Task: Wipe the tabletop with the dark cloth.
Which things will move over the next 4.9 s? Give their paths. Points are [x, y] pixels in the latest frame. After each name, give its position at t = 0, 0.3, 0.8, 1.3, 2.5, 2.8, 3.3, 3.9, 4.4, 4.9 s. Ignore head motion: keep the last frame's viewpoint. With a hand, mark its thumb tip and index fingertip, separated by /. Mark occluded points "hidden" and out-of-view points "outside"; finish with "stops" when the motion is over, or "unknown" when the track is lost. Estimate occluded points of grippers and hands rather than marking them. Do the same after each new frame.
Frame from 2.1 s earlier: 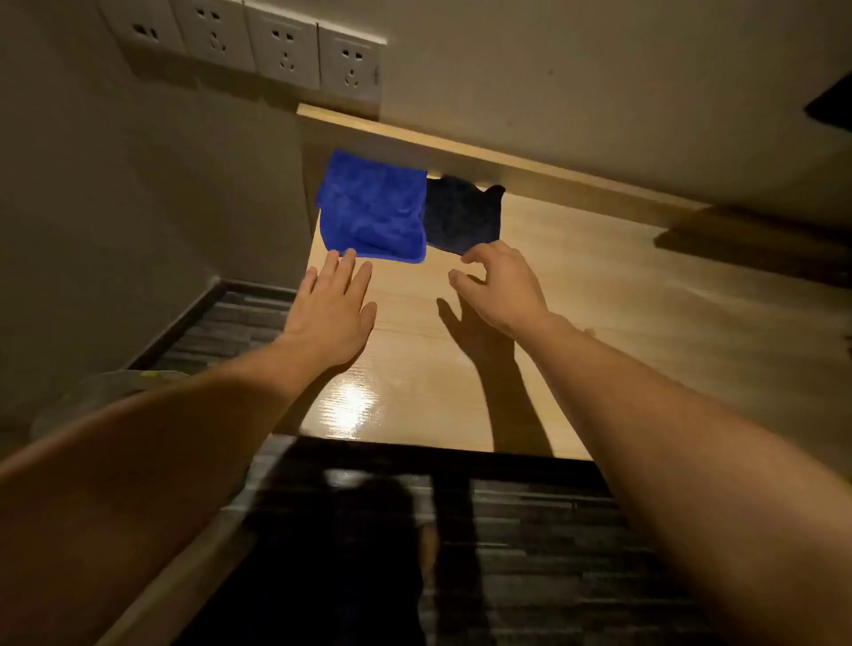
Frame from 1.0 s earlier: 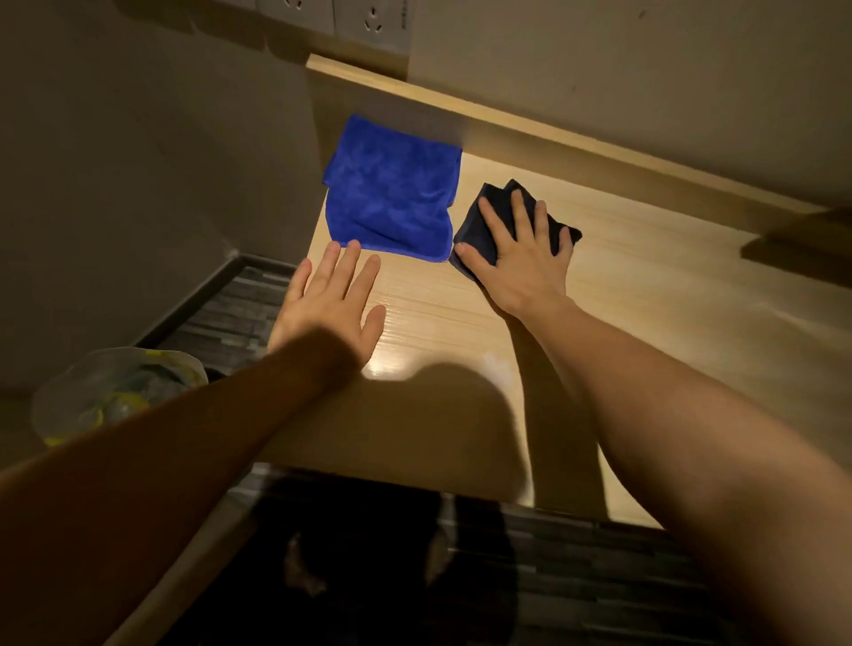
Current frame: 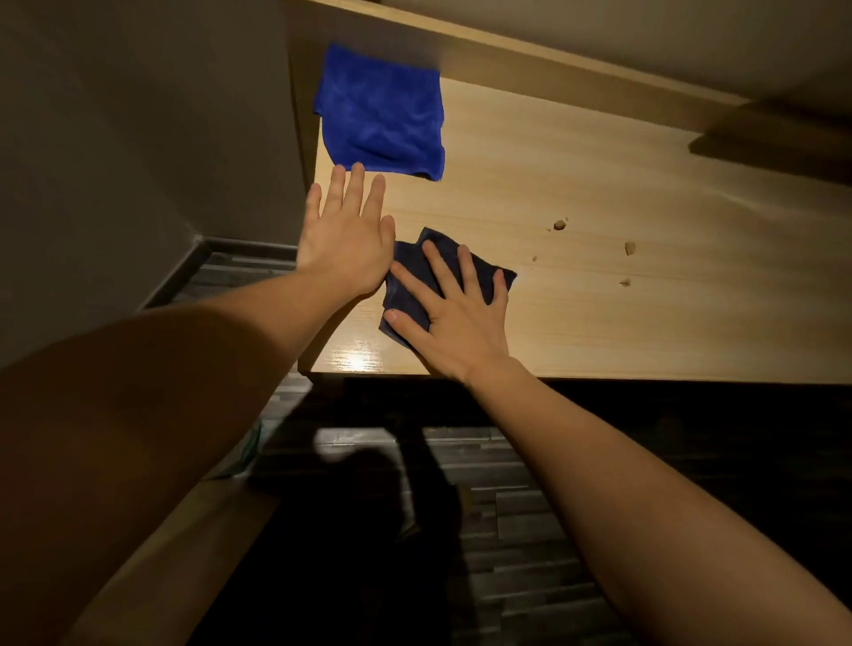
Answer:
dark navy cloth: [442, 286] [436, 326] [511, 357] [546, 129] [530, 249] [527, 317] [564, 396] [585, 146] [574, 127] [582, 211]
left hand: [386, 212]/[373, 173] [390, 211]/[373, 173] [448, 220]/[432, 183] [457, 221]/[432, 179] [460, 223]/[435, 181] [462, 219]/[435, 185] [536, 232]/[522, 198] [534, 234]/[514, 189] stops
right hand: [393, 309]/[399, 259] [398, 342]/[395, 301] [505, 323]/[483, 339] [529, 100]/[528, 129] [499, 280]/[485, 240] [501, 338]/[486, 294] [546, 389]/[514, 371] [573, 133]/[552, 121] [546, 154]/[527, 124] [558, 235]/[537, 203]

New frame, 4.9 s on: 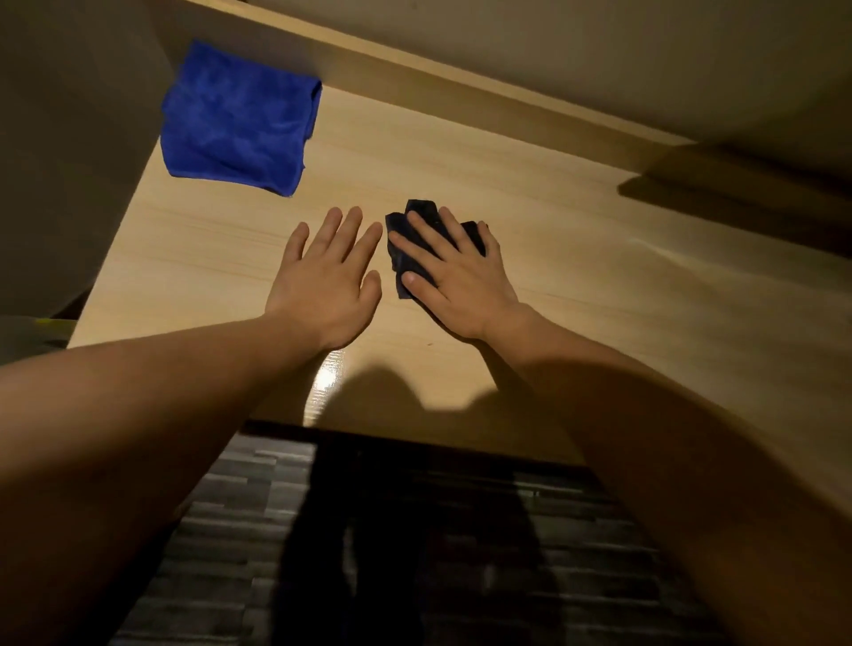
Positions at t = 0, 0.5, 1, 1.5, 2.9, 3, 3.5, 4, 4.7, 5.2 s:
dark navy cloth: [431, 246] [408, 365] [413, 459] [532, 215] [499, 320] [497, 345] [497, 456] [618, 279] [595, 193] [591, 257]
left hand: [374, 265]/[372, 215] [363, 267]/[374, 220] [440, 286]/[437, 238] [450, 287]/[431, 233] [450, 289]/[433, 237] [449, 290]/[432, 237] [494, 304]/[485, 250] [532, 302]/[507, 249] stops
right hand: [409, 270]/[398, 232] [389, 388]/[379, 339] [416, 460]/[392, 434] [538, 192]/[512, 181] [487, 342]/[467, 303] [485, 369]/[465, 327] [498, 478]/[461, 441] [630, 268]/[601, 241] [572, 210]/[558, 173] [574, 274]/[557, 237]

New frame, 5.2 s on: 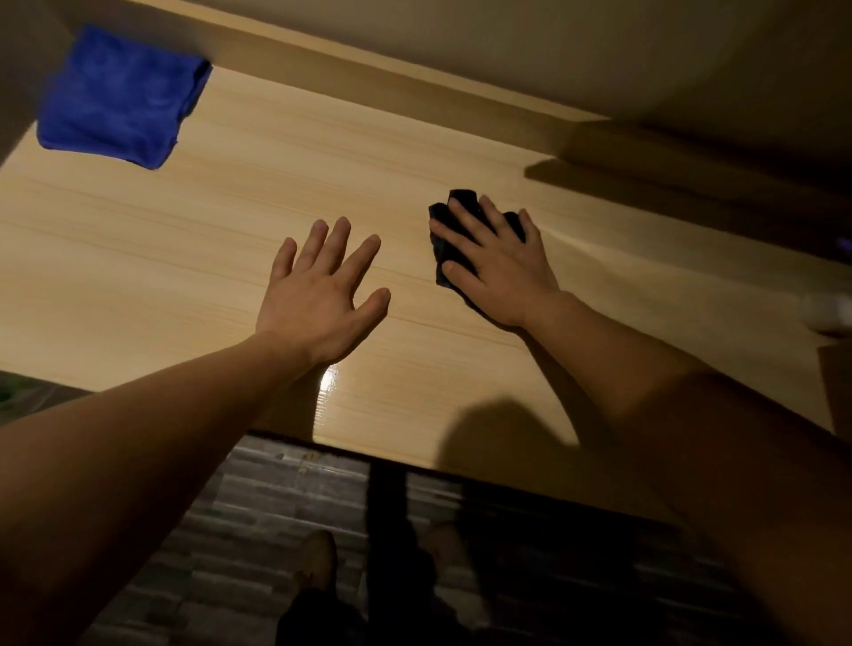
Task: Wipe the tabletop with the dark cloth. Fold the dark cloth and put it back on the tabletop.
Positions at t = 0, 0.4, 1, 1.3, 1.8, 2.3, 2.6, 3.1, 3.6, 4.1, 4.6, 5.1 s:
dark navy cloth: [471, 242] [442, 351] [447, 433] [560, 279] [550, 189] [537, 267] [526, 339] [513, 443] [405, 341] [273, 205] [232, 105] [233, 106]
bright blue cloth: [122, 97] [122, 97] [122, 97] [122, 97] [122, 97] [122, 97] [122, 97] [122, 97] [122, 97] [122, 97] [122, 97] [147, 115]
left hand: [385, 284]/[372, 228] [381, 281]/[372, 231] [472, 294]/[454, 236] [472, 292]/[453, 233] [473, 293]/[454, 232] [474, 293]/[455, 232] [473, 296]/[454, 236] [466, 310]/[455, 267] [389, 290]/[443, 299] [210, 139]/[270, 158] [136, 54]/[142, 48] [167, 95]/[174, 56]
right hand: [448, 260]/[437, 220] [420, 374]/[410, 324] [436, 447]/[425, 401] [563, 255]/[555, 230] [524, 207]/[515, 167] [507, 305]/[502, 250] [497, 379]/[493, 320] [488, 475]/[479, 420] [353, 396]/[345, 293] [316, 166]/[299, 181] [261, 81]/[293, 84] [203, 241]/[270, 192]

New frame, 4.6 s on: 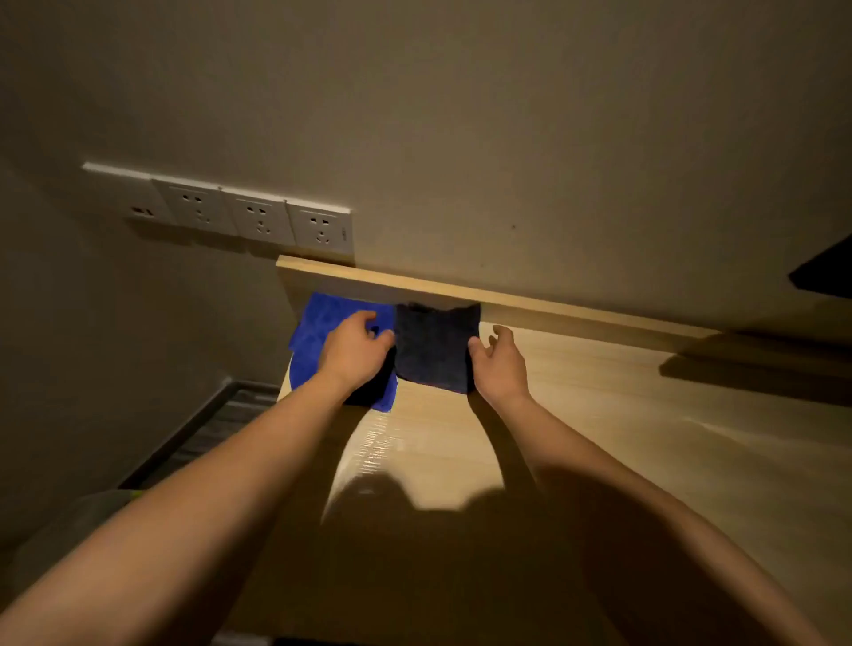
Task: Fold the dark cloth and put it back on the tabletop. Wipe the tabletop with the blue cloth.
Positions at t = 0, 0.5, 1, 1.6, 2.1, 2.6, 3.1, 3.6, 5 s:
bright blue cloth: [341, 350] [348, 349] [336, 374] [314, 516] [369, 628] [426, 421] [426, 463] [419, 552] [525, 386]
left hand: [387, 332]/[374, 316] [384, 343]/[378, 307] [386, 385]/[375, 334] [363, 537]/[358, 473] [381, 637]/[392, 583] [469, 424]/[460, 393] [483, 492]/[469, 432] [478, 591]/[464, 520] [437, 448]/[419, 403]
right hand: [475, 337]/[485, 328] [446, 477]/[486, 422] [447, 473]/[487, 422] [450, 478]/[486, 428] [532, 521]/[545, 476] [550, 535]/[571, 480] [549, 536]/[571, 481] [549, 538]/[571, 481] [502, 392]/[509, 355]

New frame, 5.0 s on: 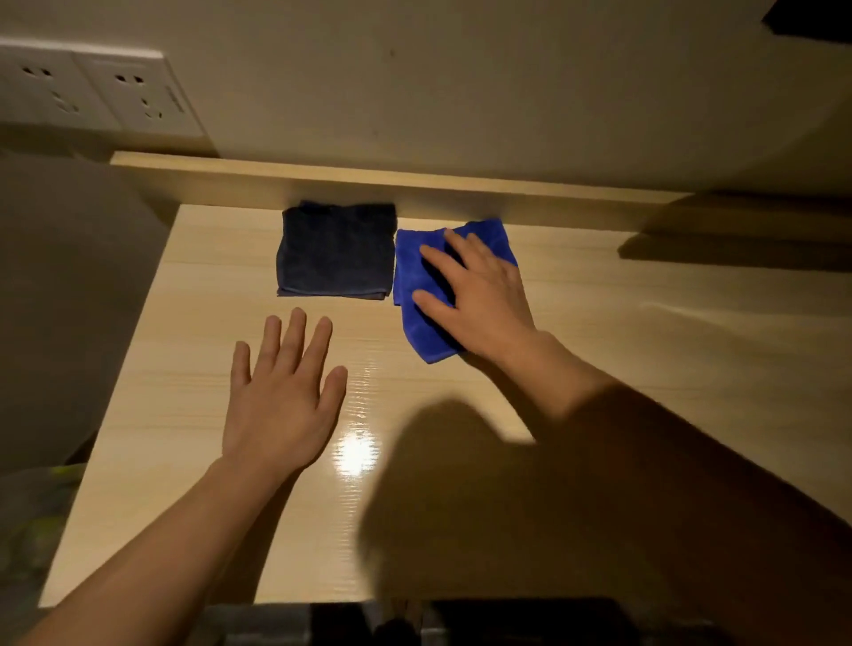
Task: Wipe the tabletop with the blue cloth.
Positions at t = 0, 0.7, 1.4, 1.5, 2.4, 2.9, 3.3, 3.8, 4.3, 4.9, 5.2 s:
bright blue cloth: [455, 286] [458, 352] [455, 535] [463, 559] [535, 279] [544, 341] [561, 463] [578, 564] [651, 407] [614, 290] [615, 294]
left hand: [338, 365]/[320, 317] [337, 362]/[320, 313] [374, 375]/[363, 319] [421, 387]/[413, 333] [473, 393]/[443, 337] [471, 395]/[443, 339] [474, 397]/[445, 339] [503, 397]/[478, 339] [561, 412]/[528, 350] stops
right hand: [418, 290]/[427, 246] [397, 352]/[415, 296] [410, 534]/[416, 473] [421, 567]/[423, 505] [491, 271]/[498, 233] [491, 337]/[501, 286] [504, 454]/[513, 391] [539, 570]/[533, 506] [645, 379]/[635, 343] [579, 274]/[583, 238] [571, 285]/[575, 242]

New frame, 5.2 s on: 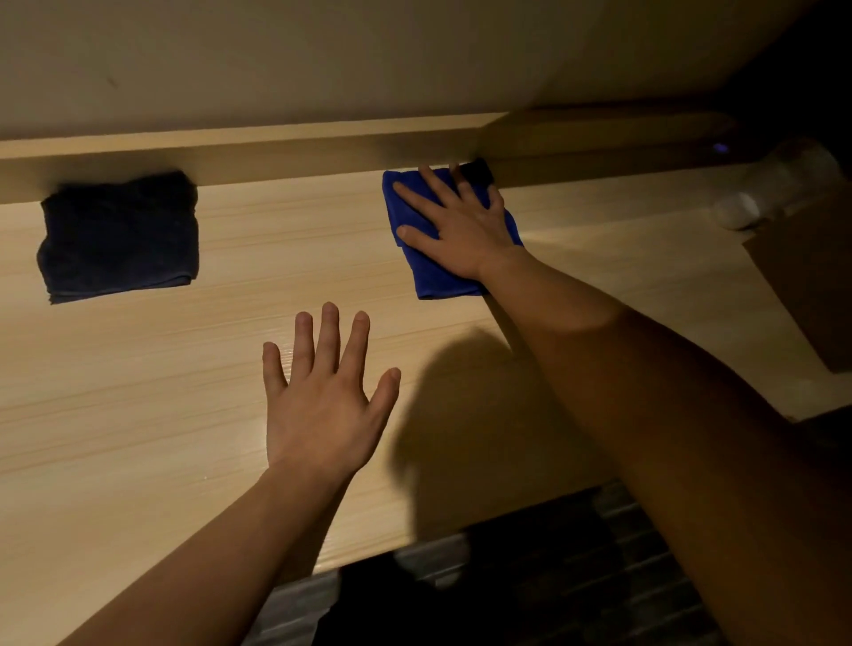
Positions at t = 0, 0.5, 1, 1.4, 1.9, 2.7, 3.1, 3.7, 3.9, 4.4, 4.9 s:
bright blue cloth: [449, 230] [470, 314] [504, 414] [517, 459] [539, 271] [521, 241] [545, 311] [589, 412] [596, 436] [617, 364] [549, 207]
left hand: [391, 365]/[357, 308] [391, 366]/[355, 309] [405, 363]/[367, 306] [464, 321]/[429, 273] [473, 322]/[430, 271] [473, 320]/[430, 271] [476, 323]/[431, 272] [478, 324]/[432, 271] [487, 313]/[452, 263] [541, 322]/[488, 267] [536, 320]/[486, 266]
right hand: [400, 230]/[401, 183] [416, 318]/[416, 261] [446, 416]/[443, 350] [483, 479]/[472, 425] [522, 250]/[511, 217] [472, 242]/[468, 194] [497, 312]/[493, 255] [540, 408]/[529, 353] [557, 432]/[540, 380] [614, 341]/[588, 305] [522, 193]/[513, 165]

